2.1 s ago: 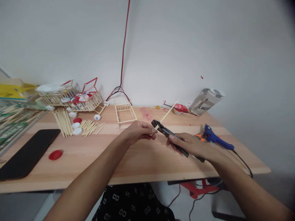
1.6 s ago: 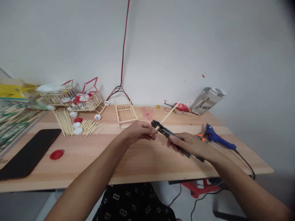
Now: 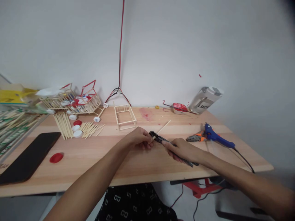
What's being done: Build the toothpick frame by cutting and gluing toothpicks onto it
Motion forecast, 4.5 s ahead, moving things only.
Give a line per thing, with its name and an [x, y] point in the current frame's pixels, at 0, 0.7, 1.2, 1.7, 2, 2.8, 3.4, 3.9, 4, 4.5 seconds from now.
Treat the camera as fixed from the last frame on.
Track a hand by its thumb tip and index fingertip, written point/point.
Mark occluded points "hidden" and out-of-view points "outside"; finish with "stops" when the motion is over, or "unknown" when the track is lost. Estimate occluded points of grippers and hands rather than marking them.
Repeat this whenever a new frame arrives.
black cutting pliers: [166, 142] [164, 142] [164, 143] [164, 144] [173, 145] [180, 101] [195, 104] [167, 108] [162, 109] [160, 112]
long wooden stick: [161, 129] [160, 130] [160, 131] [169, 137] [169, 137] [169, 137] [172, 135] [156, 114] [157, 111] [156, 116]
left hand: [155, 142]/[153, 144] [156, 144]/[153, 144] [155, 144]/[152, 145] [153, 145]/[151, 146] [151, 136]/[147, 138] [160, 136]/[160, 139] [156, 137]/[157, 139] [153, 122]/[149, 126] [153, 122]/[150, 125] [154, 123]/[151, 127]
right hand: [162, 141]/[172, 156] [160, 141]/[172, 155] [161, 141]/[174, 156] [162, 142]/[175, 157] [174, 143]/[182, 163] [175, 104]/[165, 112] [189, 104]/[179, 109] [158, 112]/[157, 117] [154, 115]/[155, 120] [151, 117]/[154, 124]

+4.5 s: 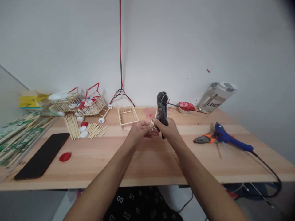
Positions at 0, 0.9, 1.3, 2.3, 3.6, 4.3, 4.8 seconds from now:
long wooden stick: [155, 118] [154, 122] [159, 120] stops
short wooden stick piece: [151, 124] [150, 124] [152, 123] [154, 123] [145, 141] stops
left hand: [156, 124]/[154, 128] [155, 124]/[151, 127] [156, 124]/[155, 126] [158, 127]/[154, 127] [142, 132]/[145, 133] [156, 132]/[155, 133] [157, 132]/[154, 135]

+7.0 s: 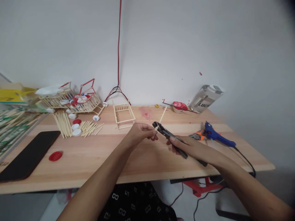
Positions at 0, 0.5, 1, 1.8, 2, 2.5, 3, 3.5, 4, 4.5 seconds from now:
black cutting pliers: [170, 136] [169, 136] [169, 137] [168, 140] [167, 140] [166, 144] [165, 143] [174, 137] [159, 113] [161, 115]
long wooden stick: [162, 118] [162, 119] [163, 120] [162, 124] [162, 124] [158, 131] [155, 130] [149, 128] [144, 126] [144, 126]
short wooden stick piece: [156, 130] [156, 130] [156, 131] hidden hidden hidden hidden [144, 122] [143, 123] [142, 124]
left hand: [159, 132]/[157, 136] [159, 133]/[157, 136] [159, 135]/[157, 138] [157, 138]/[157, 141] [157, 138]/[156, 142] [153, 142]/[154, 146] [151, 143]/[154, 146] [146, 127]/[146, 129] [139, 134]/[139, 135] [140, 125]/[140, 126]
right hand: [170, 138]/[169, 146] [168, 138]/[169, 148] [169, 139]/[171, 150] [166, 140]/[175, 154] [166, 141]/[175, 155] [162, 144]/[174, 156] [161, 143]/[173, 155] [169, 137]/[177, 151] [155, 109]/[154, 119] [157, 112]/[156, 121]

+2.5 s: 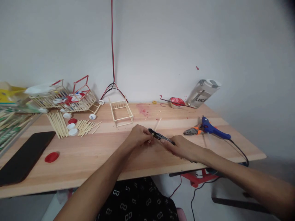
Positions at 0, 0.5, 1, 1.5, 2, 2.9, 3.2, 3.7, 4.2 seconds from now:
black cutting pliers: [165, 139] [163, 139] [172, 132] [157, 109] [159, 111] [162, 109] [167, 108] [160, 108] [158, 110]
long wooden stick: [156, 127] [153, 126] [148, 124] [142, 122] [142, 122] [148, 121] [149, 121] [152, 110] [150, 113]
short wooden stick piece: hidden hidden [142, 119] [141, 120] [140, 121] hidden hidden [150, 117] [149, 120]
left hand: [152, 138]/[153, 143] [150, 139]/[152, 142] [144, 123]/[144, 126] [137, 131]/[137, 133] [138, 122]/[138, 123] [142, 123]/[144, 123] [143, 124]/[144, 126] [155, 119]/[149, 123] [153, 120]/[148, 126]
right hand: [160, 140]/[172, 151] [159, 139]/[171, 150] [167, 132]/[175, 146] [152, 106]/[152, 115] [154, 108]/[154, 117] [157, 107]/[156, 115] [161, 105]/[159, 113] [151, 113]/[153, 120] [149, 115]/[151, 121]

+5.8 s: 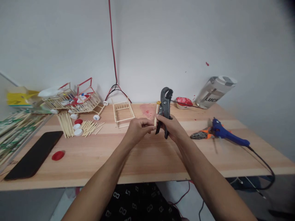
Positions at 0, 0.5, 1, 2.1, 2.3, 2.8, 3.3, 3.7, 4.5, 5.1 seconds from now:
black cutting pliers: [165, 109] [166, 109] [164, 109] [176, 124] [180, 135] [174, 133] [173, 135] [173, 136] [169, 141] [166, 141]
long wooden stick: [157, 114] [157, 115] [157, 115] [151, 113] [158, 118] [161, 121] [161, 123] [161, 125] [156, 134] [155, 132]
short wooden stick piece: [155, 122] [156, 122] [155, 123] [149, 120] [155, 124] [157, 126] [157, 128] [158, 129] hidden hidden
left hand: [156, 128]/[156, 129] [156, 130]/[157, 130] [157, 127]/[156, 133] [152, 122]/[151, 126] [158, 128]/[156, 132] [159, 131]/[157, 135] [161, 133]/[158, 138] [161, 134]/[158, 138] [156, 140]/[154, 143] [154, 142]/[154, 144]
right hand: [154, 115]/[158, 121] [155, 115]/[159, 122] [154, 116]/[158, 123] [173, 128]/[174, 139] [177, 135]/[177, 147] [171, 133]/[174, 146] [170, 136]/[178, 149] [170, 136]/[180, 150] [164, 137]/[174, 153] [162, 138]/[175, 152]

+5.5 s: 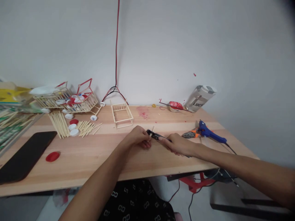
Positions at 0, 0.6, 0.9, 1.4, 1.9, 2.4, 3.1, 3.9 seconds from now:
black cutting pliers: [162, 139] [162, 139] [162, 139] [161, 139] [170, 128] [158, 112] [157, 114] [162, 111]
left hand: [151, 141]/[151, 144] [151, 140]/[151, 143] [153, 141]/[152, 144] [152, 142]/[151, 144] [150, 133]/[149, 136] [138, 133]/[137, 136] [149, 123]/[146, 130] [113, 103]/[115, 103]
right hand: [159, 137]/[170, 149] [158, 136]/[169, 149] [158, 137]/[170, 150] [157, 139]/[168, 149] [168, 125]/[171, 140] [164, 104]/[153, 118] [148, 118]/[148, 121] [153, 113]/[153, 116]

